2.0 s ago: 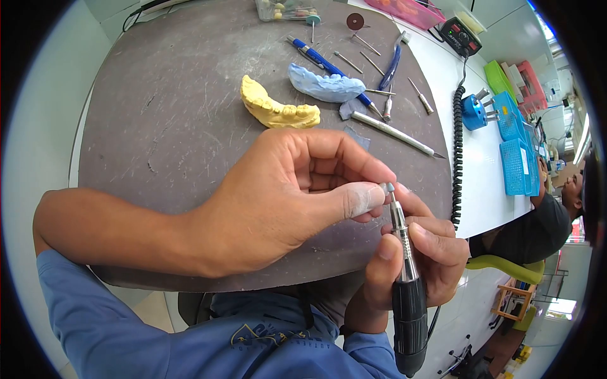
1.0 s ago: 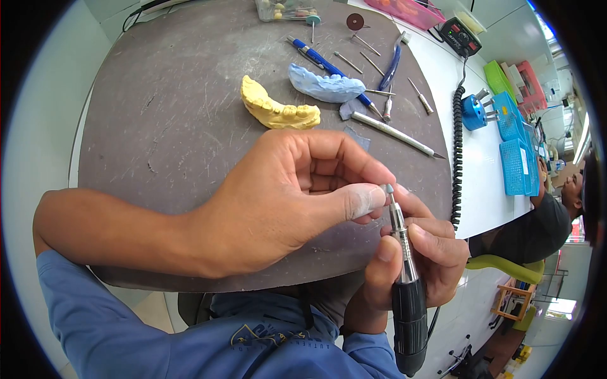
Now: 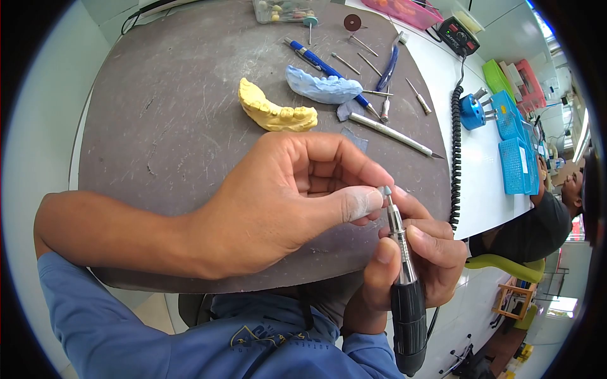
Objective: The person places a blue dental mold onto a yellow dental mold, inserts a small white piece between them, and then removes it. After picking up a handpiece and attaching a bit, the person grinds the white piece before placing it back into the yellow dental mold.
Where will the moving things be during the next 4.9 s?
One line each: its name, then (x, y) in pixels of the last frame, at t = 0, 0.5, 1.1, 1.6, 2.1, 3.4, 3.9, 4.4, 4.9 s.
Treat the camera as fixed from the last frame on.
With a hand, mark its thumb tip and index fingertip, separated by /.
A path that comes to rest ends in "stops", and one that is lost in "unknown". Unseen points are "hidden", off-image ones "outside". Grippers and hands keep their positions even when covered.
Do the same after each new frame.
small white tooth piece: (381, 190) (381, 190) (381, 191) (382, 192) (381, 191) (380, 192) (382, 193) (382, 230) (263, 55)
black rotary handpiece: (407, 295) (406, 294) (408, 294) (408, 293) (408, 294) (412, 294) (409, 293) (511, 205) (434, 90)
right hand: (367, 238)/(417, 225) (369, 239)/(418, 226) (371, 238)/(417, 225) (369, 237)/(417, 224) (370, 240)/(417, 226) (380, 240)/(424, 229) (373, 242)/(420, 229) (489, 195)/(472, 201) (437, 101)/(446, 93)

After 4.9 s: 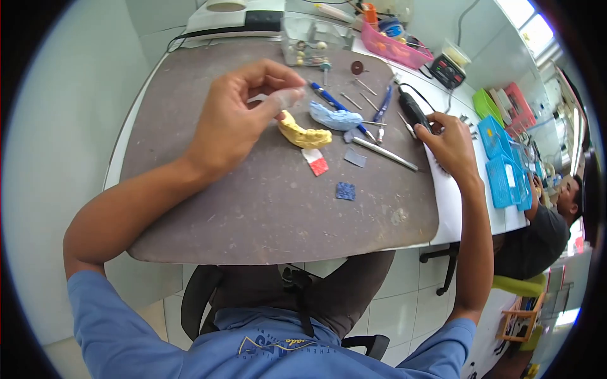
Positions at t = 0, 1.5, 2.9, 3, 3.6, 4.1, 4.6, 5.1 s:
yellow dental mold: (302, 135) (308, 114) (309, 118) (309, 119) (310, 122) (315, 125) (314, 119) (313, 120)
small white tooth piece: (301, 92) (326, 115) (317, 121) (317, 121) (318, 126) (322, 126) (320, 115) (320, 117)
black rotary handpiece: (417, 118) (400, 97) stops
left hand: (296, 94)/(295, 83) (308, 114)/(307, 102) (304, 97)/(308, 99) (305, 96)/(310, 100) (308, 100)/(311, 104) (310, 106)/(313, 104) (302, 96)/(311, 103) (303, 97)/(309, 106)
right hand: (421, 127)/(429, 121) (331, 115)/(327, 110) (332, 115)/(326, 117) (330, 116)/(325, 119) (323, 121)/(322, 123) (324, 128)/(325, 114) (322, 138)/(330, 108) (322, 138)/(328, 113)

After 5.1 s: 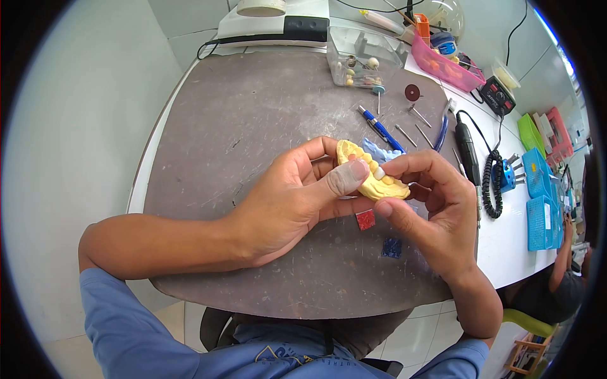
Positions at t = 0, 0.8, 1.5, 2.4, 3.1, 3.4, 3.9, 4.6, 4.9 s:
yellow dental mold: (370, 177) (371, 169) (368, 171) (366, 169) (364, 168) (363, 170) (364, 166) (361, 174) (362, 174)
blue dental mold: (380, 152) (380, 152) (409, 141) (409, 145) (410, 154) (401, 162) (397, 163) (391, 170) (391, 170)
left hand: (363, 155)/(366, 154) (364, 159)/(370, 141) (367, 164)/(367, 140) (364, 159)/(363, 138) (357, 152)/(370, 134) (357, 153)/(370, 132) (359, 150)/(368, 127) (361, 149)/(365, 134) (361, 147)/(363, 136)
right hand: (379, 202)/(388, 168) (426, 149)/(428, 133) (420, 157)/(419, 116) (438, 136)/(407, 122) (428, 152)/(408, 128) (416, 170)/(407, 130) (407, 177)/(404, 133) (405, 174)/(396, 140) (406, 171)/(396, 138)

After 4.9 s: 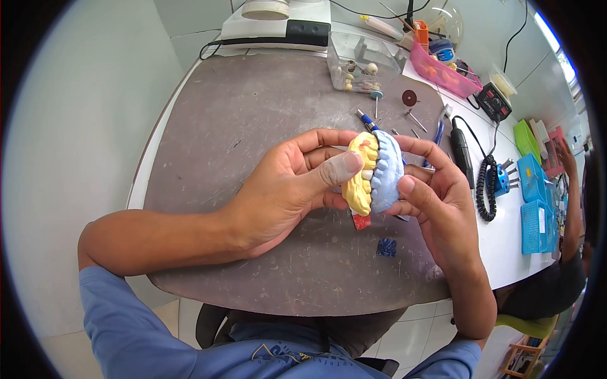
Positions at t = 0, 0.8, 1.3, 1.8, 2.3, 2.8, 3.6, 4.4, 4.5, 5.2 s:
yellow dental mold: (359, 175) (368, 174) (363, 168) (369, 175) (367, 177) (365, 162) (365, 158) (362, 169) stops
blue dental mold: (387, 171) (407, 155) (403, 213) (427, 156) (398, 165) (391, 161) (394, 159) (390, 166) (390, 165) (387, 158)
left hand: (359, 150)/(361, 139) (368, 171)/(362, 142) (364, 170)/(357, 139) (366, 173)/(365, 143) (366, 169)/(368, 142) (361, 169)/(365, 131) (362, 177)/(371, 124) (363, 164)/(363, 138) stops
right hand: (401, 173)/(392, 141) (426, 162)/(413, 130) (429, 223)/(396, 177) (442, 167)/(425, 122) (410, 171)/(405, 131) (407, 177)/(404, 128) (405, 176)/(400, 124) (405, 172)/(392, 133) stops

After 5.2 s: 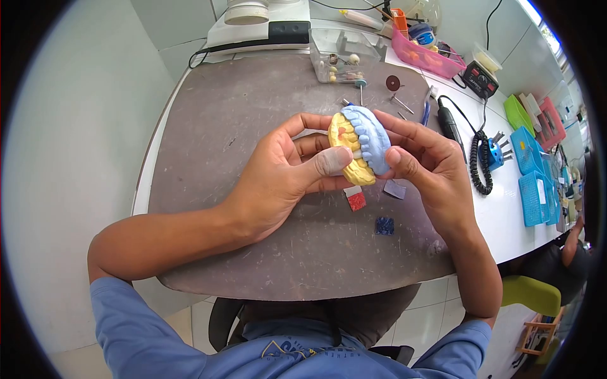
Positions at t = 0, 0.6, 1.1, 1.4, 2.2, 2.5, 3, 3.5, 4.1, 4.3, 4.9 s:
yellow dental mold: (348, 150) (349, 138) (347, 157) (351, 165) (364, 163) (381, 167) (386, 172) (392, 164) (344, 142) (344, 142) (357, 177)
blue dental mold: (370, 137) (376, 136) (360, 138) (363, 143) (369, 137) (375, 138) (375, 140) (389, 135) (341, 127) (337, 125) (342, 117)
small white tooth piece: (357, 153) hidden hidden hidden hidden hidden (375, 165) (385, 158) (365, 153) (359, 152) (344, 149)
left hand: (350, 144)/(344, 123) (354, 163)/(349, 109) (354, 172)/(335, 134) (357, 179)/(342, 140) (355, 185)/(358, 113) (361, 193)/(362, 109) (350, 184)/(362, 114) (339, 164)/(354, 98) (327, 129)/(342, 113) (325, 125)/(335, 109) (336, 174)/(332, 159)
right hand: (388, 148)/(375, 114) (384, 163)/(385, 122) (357, 180)/(371, 113) (362, 187)/(372, 116) (375, 181)/(379, 115) (372, 187)/(380, 114) (372, 198)/(399, 111) (377, 178)/(396, 102) (378, 140)/(375, 132) (383, 134)/(379, 125) (372, 140)/(369, 129)

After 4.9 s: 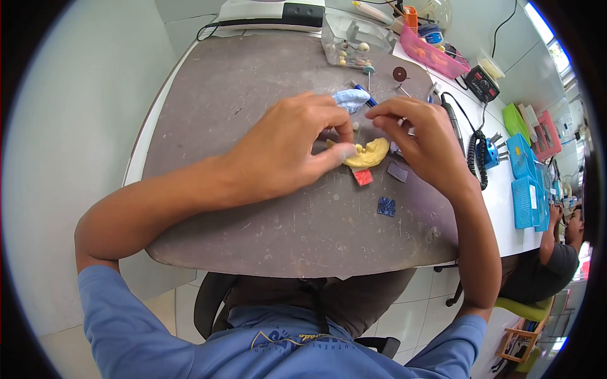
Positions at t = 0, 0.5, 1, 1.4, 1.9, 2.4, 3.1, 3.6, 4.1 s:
yellow dental mold: (363, 155) (348, 121) (328, 97) (342, 119) (356, 115) (358, 116) stops
small white tooth piece: (355, 125) (373, 114) (393, 103) (394, 104) (374, 110) (375, 112) (376, 113) (374, 117) (373, 119)
left hand: (345, 148)/(342, 134) (341, 121)/(340, 115) (332, 72)/(334, 76) (352, 115)/(353, 88) (366, 130)/(359, 86) stops
right hand: (381, 120)/(379, 111) (378, 113)/(374, 109) (394, 104)/(384, 99) (400, 105)/(381, 101) (380, 113)/(365, 100) (382, 111)/(371, 109) (383, 108)/(373, 113) (381, 110)/(372, 117) (380, 114)/(372, 117)

